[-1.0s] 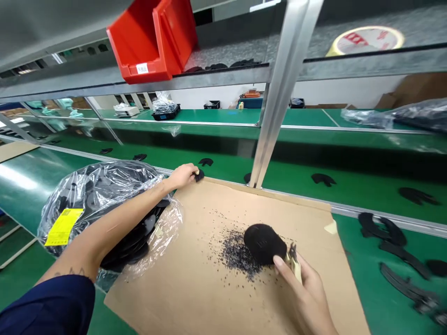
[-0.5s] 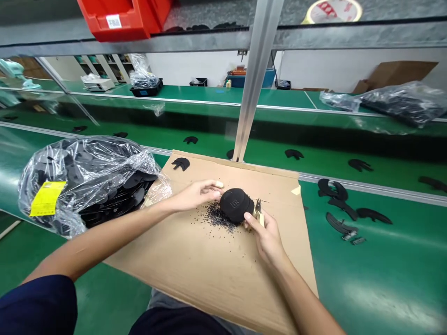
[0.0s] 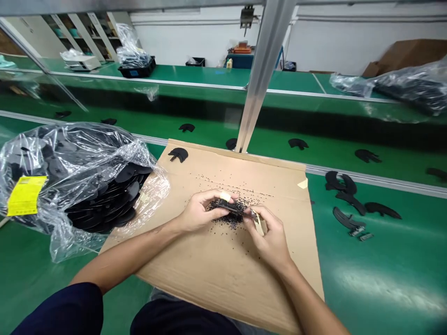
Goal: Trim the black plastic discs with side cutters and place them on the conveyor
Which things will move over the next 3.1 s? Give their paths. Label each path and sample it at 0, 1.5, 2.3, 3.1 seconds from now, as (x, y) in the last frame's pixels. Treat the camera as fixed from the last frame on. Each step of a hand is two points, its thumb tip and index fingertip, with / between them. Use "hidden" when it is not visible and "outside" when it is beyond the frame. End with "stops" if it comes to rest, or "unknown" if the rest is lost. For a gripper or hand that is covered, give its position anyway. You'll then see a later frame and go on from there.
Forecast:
stack of black plastic discs: (228, 207) (226, 215) (230, 220) (229, 217)
yellow-handled side cutters: (256, 221) (251, 231) (247, 224) (250, 221)
left hand: (230, 210)/(232, 202) (224, 213)/(231, 209) (226, 217)/(232, 215) (227, 221)/(233, 212)
right hand: (247, 213)/(245, 214) (249, 223)/(241, 221) (249, 216)/(241, 212) (254, 215)/(245, 212)

